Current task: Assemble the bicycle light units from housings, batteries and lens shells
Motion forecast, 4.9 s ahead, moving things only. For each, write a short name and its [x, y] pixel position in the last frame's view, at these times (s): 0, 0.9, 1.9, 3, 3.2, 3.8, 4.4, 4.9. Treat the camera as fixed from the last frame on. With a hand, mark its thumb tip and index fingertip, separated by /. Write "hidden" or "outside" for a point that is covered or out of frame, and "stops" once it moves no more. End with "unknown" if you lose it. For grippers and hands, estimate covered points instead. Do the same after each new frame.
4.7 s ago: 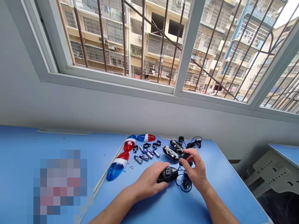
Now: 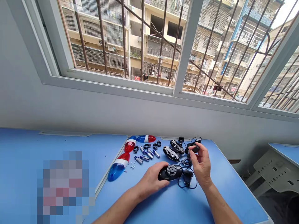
small black-handled screwdriver: [195, 150] [191, 150] [193, 152] [189, 152] [186, 154] [186, 154] [184, 155] [185, 157]
left hand: [166, 183]/[171, 170] [162, 179]/[171, 164] [166, 187]/[171, 163] [164, 185]/[170, 173] [167, 186]/[173, 168] [165, 182]/[174, 168] [167, 183]/[174, 173] [167, 182]/[175, 172]
right hand: [192, 152]/[195, 144] [188, 151]/[190, 144] [188, 153]/[189, 148] [188, 155]/[189, 146] [185, 157]/[187, 148] [185, 157]/[186, 149] [183, 160]/[184, 151] [182, 159]/[183, 151]

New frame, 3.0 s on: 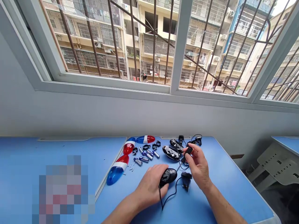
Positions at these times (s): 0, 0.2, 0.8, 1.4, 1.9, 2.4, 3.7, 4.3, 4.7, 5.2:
small black-handled screwdriver: [188, 151] [185, 153] [185, 153] [183, 155] [184, 157] [184, 156] [185, 157] [183, 157] stops
left hand: [164, 186]/[170, 174] [168, 187]/[173, 168] [166, 183]/[174, 168] [167, 183]/[174, 173] [167, 183]/[175, 173] [167, 183]/[175, 172] [167, 184]/[174, 173] stops
right hand: [187, 155]/[188, 145] [185, 157]/[186, 147] [184, 157]/[185, 148] [182, 159]/[183, 150] [181, 159]/[182, 151] [183, 159]/[182, 150] [182, 159]/[183, 155] [182, 159]/[182, 154] [181, 160]/[183, 150] [183, 161]/[180, 151]

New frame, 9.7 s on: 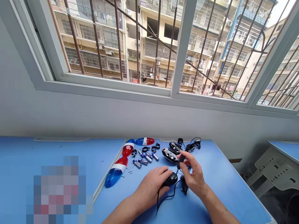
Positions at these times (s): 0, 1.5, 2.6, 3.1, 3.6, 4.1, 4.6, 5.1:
small black-handled screwdriver: [181, 159] [181, 161] [183, 160] [183, 160] [184, 161] [194, 154] [211, 165] [203, 180]
right hand: [183, 164]/[180, 153] [180, 164]/[181, 154] [183, 164]/[180, 154] [181, 163]/[180, 153] [183, 164]/[182, 157] [190, 156]/[192, 152] [208, 163]/[210, 162] [205, 182]/[200, 179]

